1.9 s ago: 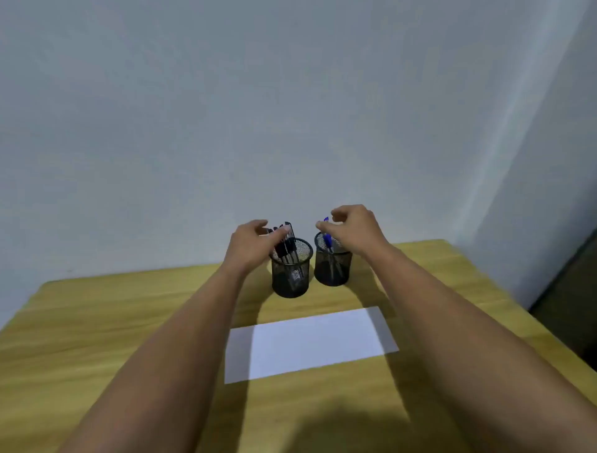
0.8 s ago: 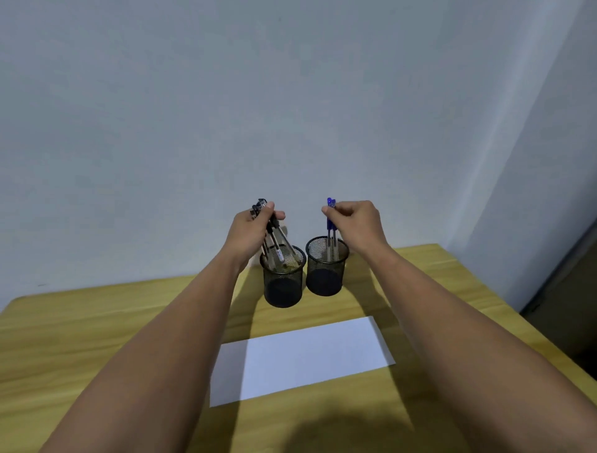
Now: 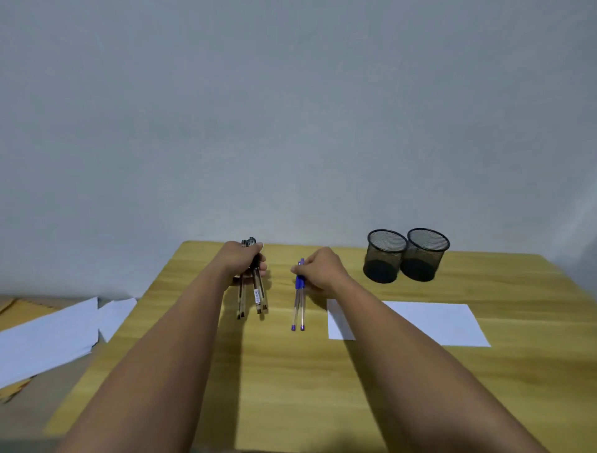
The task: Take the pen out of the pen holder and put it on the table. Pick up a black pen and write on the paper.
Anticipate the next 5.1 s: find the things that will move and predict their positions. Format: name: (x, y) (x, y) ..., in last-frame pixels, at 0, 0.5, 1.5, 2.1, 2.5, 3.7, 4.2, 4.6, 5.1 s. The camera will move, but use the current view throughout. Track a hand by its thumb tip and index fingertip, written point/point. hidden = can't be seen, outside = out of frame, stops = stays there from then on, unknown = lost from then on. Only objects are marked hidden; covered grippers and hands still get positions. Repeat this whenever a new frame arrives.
bunch of black pens: (253, 280) (244, 288) (262, 303) (264, 315) hidden (261, 325) stops
pair of blue pens: (299, 295) (292, 301) hidden (301, 309) stops
black gel pen: (263, 288) (258, 293) (271, 303) (337, 260) (374, 245) (384, 318) (412, 332) (405, 292) (397, 296)
black pen with white label: (257, 288) (250, 297) hidden hidden hidden hidden (266, 315) stops
black gel pen: (295, 255) (239, 300) hidden hidden hidden hidden (262, 314) stops
black pen cap: hidden hidden hidden hidden (342, 260) (319, 289) (314, 291) stops
left hand: (261, 246)/(264, 262) (253, 255)/(256, 272) (272, 261)/(277, 278) (262, 280)/(251, 274) (346, 279)/(343, 263) (320, 294)/(315, 284) (363, 334)/(353, 302) stops
right hand: (293, 270)/(305, 281) (268, 270)/(273, 275) (274, 300)/(276, 292) (339, 260)/(329, 253) (370, 240)/(362, 243) (377, 311)/(377, 297) (403, 329)/(404, 312) (392, 275)/(383, 280) (370, 280)/(372, 298)

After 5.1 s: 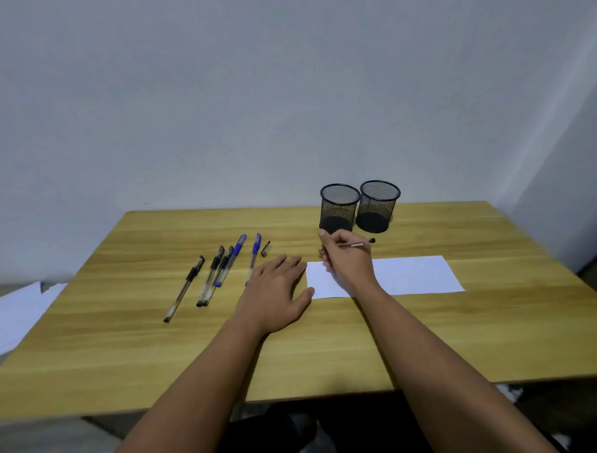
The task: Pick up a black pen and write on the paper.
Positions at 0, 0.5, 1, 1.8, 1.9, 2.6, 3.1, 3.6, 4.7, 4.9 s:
black gel pen: (348, 246) (335, 249) (335, 248) (338, 248) (337, 248) (338, 248) (339, 248) (357, 241) (336, 230) (334, 233)
black pen cap: (266, 248) (266, 248) (266, 248) (266, 248) (266, 248) (266, 248) (266, 248) (266, 248) (279, 244) (286, 234)
left hand: (311, 287)/(305, 258) (311, 287)/(305, 259) (312, 287)/(305, 260) (312, 287)/(305, 260) (312, 287)/(305, 259) (312, 288)/(305, 260) (312, 288)/(305, 260) (312, 287)/(305, 259) (276, 241)/(275, 241) (283, 238)/(286, 235)
right hand: (322, 232)/(324, 250) (311, 248)/(320, 261) (313, 247)/(320, 262) (317, 246)/(323, 261) (316, 246)/(322, 262) (320, 248)/(327, 263) (324, 247)/(333, 261) (334, 228)/(337, 245) (339, 221)/(329, 225) (339, 228)/(339, 234)

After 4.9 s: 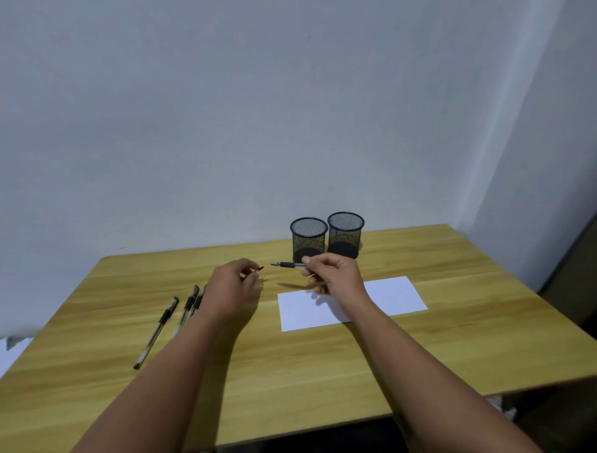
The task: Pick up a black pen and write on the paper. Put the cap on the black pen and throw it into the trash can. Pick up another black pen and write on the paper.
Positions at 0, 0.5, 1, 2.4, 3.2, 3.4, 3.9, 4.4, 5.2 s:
pair of blue pens: (212, 302) (212, 302) (212, 302) (212, 302) (212, 302) (212, 302) (212, 302) (212, 302) (205, 321)
black gel pen: (301, 265) (298, 273) (310, 274) outside hidden hidden hidden hidden hidden
black pen with white label: (190, 317) (190, 317) (190, 317) (190, 317) (190, 317) (190, 317) (190, 317) (190, 317) (198, 329)
black pen cap: (257, 270) (264, 271) (293, 273) hidden hidden hidden hidden hidden hidden
left hand: (254, 273)/(258, 270) (261, 273)/(265, 270) (285, 271)/(287, 276) (574, 339)/(547, 314) (575, 335)/(541, 319) (514, 303)/(494, 286) (278, 264)/(271, 254) (184, 288)/(185, 284) (179, 292)/(181, 292)
right hand: (305, 261)/(306, 266) (307, 275)/(306, 275) (320, 276)/(317, 276) outside outside outside (352, 268)/(347, 274) (200, 290)/(203, 298) (198, 294)/(204, 289)

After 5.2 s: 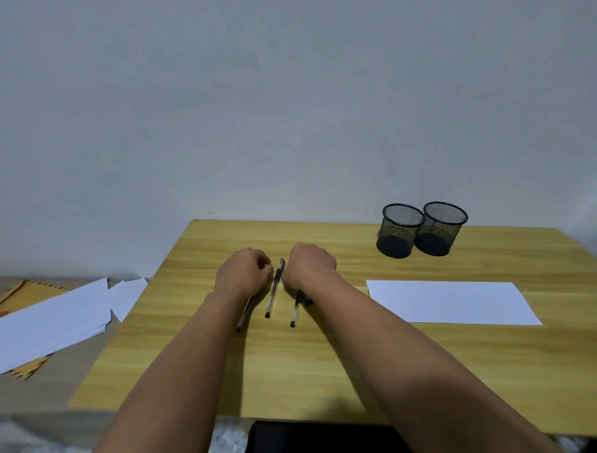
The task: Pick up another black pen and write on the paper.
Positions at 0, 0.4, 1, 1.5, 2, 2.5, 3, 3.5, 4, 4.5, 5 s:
pair of blue pens: (309, 299) (323, 283) stops
black pen with white label: (297, 305) (300, 304) (291, 284) (366, 266) (451, 250) (466, 238) (442, 238) (465, 233) (490, 232) (471, 265) (447, 273)
black pen cap: hidden hidden hidden (333, 256) (397, 256) (421, 244) (409, 247) (428, 247) (360, 262) (353, 265) (346, 268)
left hand: (270, 264)/(270, 264) (269, 265)/(269, 265) (270, 262)/(268, 253) (327, 260)/(331, 255) (403, 259)/(393, 275) (423, 249)/(411, 266) (417, 250)/(411, 269) (436, 250)/(434, 270) (353, 269)/(350, 274) (366, 273)/(360, 257) (383, 306)/(371, 278)
right hand: (289, 269)/(296, 265) (288, 271)/(299, 266) (288, 265)/(296, 264) (348, 257)/(346, 257) (422, 229)/(418, 242) (431, 233)/(435, 233) (421, 231)/(411, 232) (440, 223)/(440, 240) (472, 213)/(464, 234) (435, 251)/(433, 261) (405, 256)/(410, 279)

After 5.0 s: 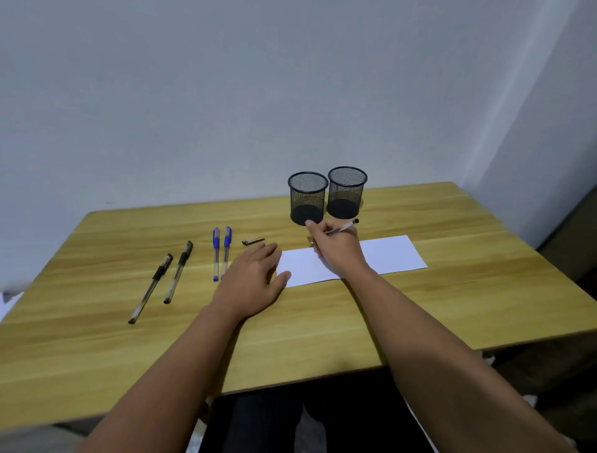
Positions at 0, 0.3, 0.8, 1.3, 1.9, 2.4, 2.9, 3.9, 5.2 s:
black pen with white label: (335, 232) (329, 229) (324, 234) (327, 231) (329, 231) (328, 231) (330, 230) (334, 228) (355, 205)
left hand: (287, 273)/(279, 248) (287, 271)/(279, 248) (287, 270)/(279, 246) (287, 272)/(279, 247) (288, 271)/(279, 246) (287, 272)/(279, 247) (287, 271)/(279, 247) (287, 271)/(279, 247) (257, 242)/(253, 229)
right hand: (306, 222)/(314, 243) (305, 226)/(317, 244) (302, 234)/(313, 247) (305, 231)/(313, 245) (312, 233)/(317, 246) (310, 233)/(317, 247) (313, 233)/(319, 245) (320, 234)/(327, 245) (332, 190)/(332, 206)

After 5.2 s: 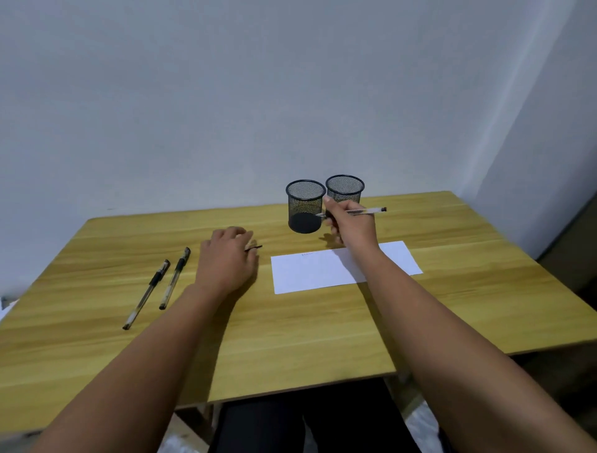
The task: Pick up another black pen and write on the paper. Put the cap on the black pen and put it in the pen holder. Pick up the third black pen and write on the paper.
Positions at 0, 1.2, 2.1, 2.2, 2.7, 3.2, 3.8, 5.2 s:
black pen with white label: (351, 212) (312, 227) (327, 167) (326, 157) (295, 186) (304, 199) stops
black gel pen: (174, 278) (174, 278) (174, 278) (174, 278) (174, 278) (174, 278) (162, 281) (374, 188)
black pen cap: (254, 248) (281, 225) (317, 141) (324, 128) (294, 168) (303, 171) (314, 175) (314, 175)
left hand: (254, 249)/(250, 235) (270, 224)/(279, 224) (291, 189)/(276, 151) (303, 201)/(272, 162) (316, 208)/(298, 183) (278, 210)/(263, 187) (162, 266)/(163, 260) (255, 256)/(252, 271)
right hand: (329, 197)/(329, 213) (325, 226)/(319, 225) (323, 177)/(324, 181) (321, 166)/(323, 169) (299, 181)/(300, 182) (299, 173)/(297, 178) (177, 273)/(187, 275) (363, 190)/(349, 196)

